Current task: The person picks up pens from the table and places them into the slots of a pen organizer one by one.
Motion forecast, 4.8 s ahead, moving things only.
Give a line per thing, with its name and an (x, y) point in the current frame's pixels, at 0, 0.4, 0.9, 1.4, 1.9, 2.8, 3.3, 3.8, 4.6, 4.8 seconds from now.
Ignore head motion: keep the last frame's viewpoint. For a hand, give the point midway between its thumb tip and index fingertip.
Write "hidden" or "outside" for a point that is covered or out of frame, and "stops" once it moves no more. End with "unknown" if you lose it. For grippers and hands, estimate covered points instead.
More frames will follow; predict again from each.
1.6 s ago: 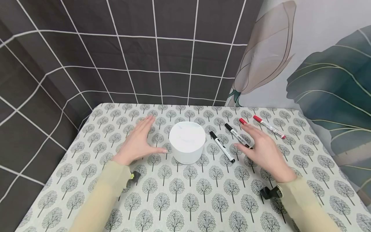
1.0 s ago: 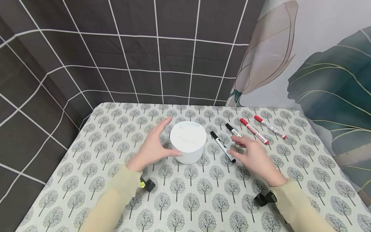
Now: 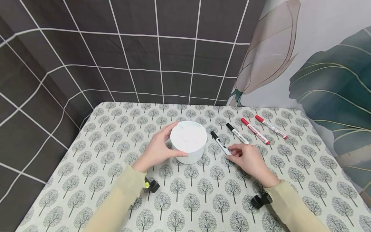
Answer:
black-capped marker: (223, 146) (223, 145) (223, 137) (228, 123) (230, 119) (202, 131) stops
right hand: (231, 154) (232, 152) (234, 144) (241, 129) (246, 115) (207, 120) (207, 118) (239, 107) (254, 132) (253, 138)

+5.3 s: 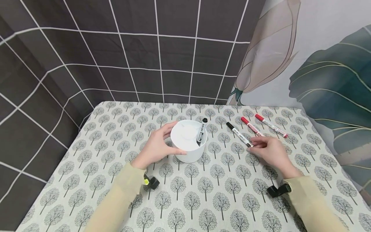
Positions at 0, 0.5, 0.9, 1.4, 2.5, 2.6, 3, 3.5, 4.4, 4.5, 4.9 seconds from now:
black-capped marker: (240, 135) (240, 135) (241, 131) (245, 127) (245, 114) (244, 114) (232, 121) (210, 130) (204, 137) (204, 137) (189, 118)
right hand: (251, 145) (253, 145) (258, 134) (262, 126) (270, 110) (268, 109) (251, 113) (223, 121) (210, 130) (213, 128) (238, 125)

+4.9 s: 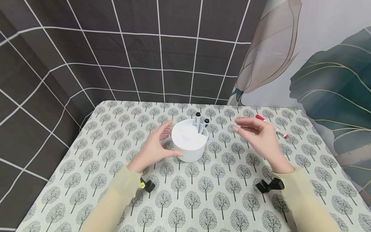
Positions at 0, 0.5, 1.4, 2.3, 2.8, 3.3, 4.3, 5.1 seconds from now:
red-capped marker: (256, 130) (256, 130) (255, 130) (256, 126) (249, 125) (239, 119) (217, 117) (201, 126)
right hand: (239, 125) (262, 124) (266, 137) (267, 133) (263, 130) (257, 123) (227, 106) (204, 118)

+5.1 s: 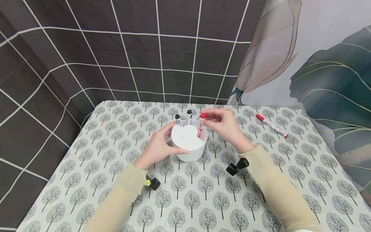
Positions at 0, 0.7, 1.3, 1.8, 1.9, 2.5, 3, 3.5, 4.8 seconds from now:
red-capped marker: (272, 126) (272, 126) (272, 126) (272, 126) (272, 126) (272, 125) (272, 126) (272, 126) (255, 103)
right hand: (203, 118) (213, 118) (247, 122) (279, 128) (284, 128) (288, 129) (285, 132) (284, 131) (277, 104)

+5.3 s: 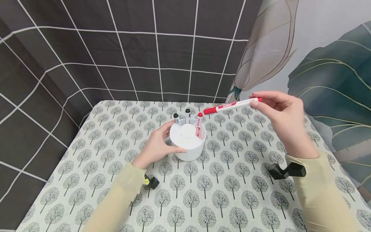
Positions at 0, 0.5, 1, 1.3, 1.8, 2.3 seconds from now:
red-capped marker: (232, 105) (219, 111) (214, 119) (215, 120) (215, 120) (208, 123)
right hand: (257, 99) (237, 101) (228, 108) (229, 109) (230, 110) (220, 114)

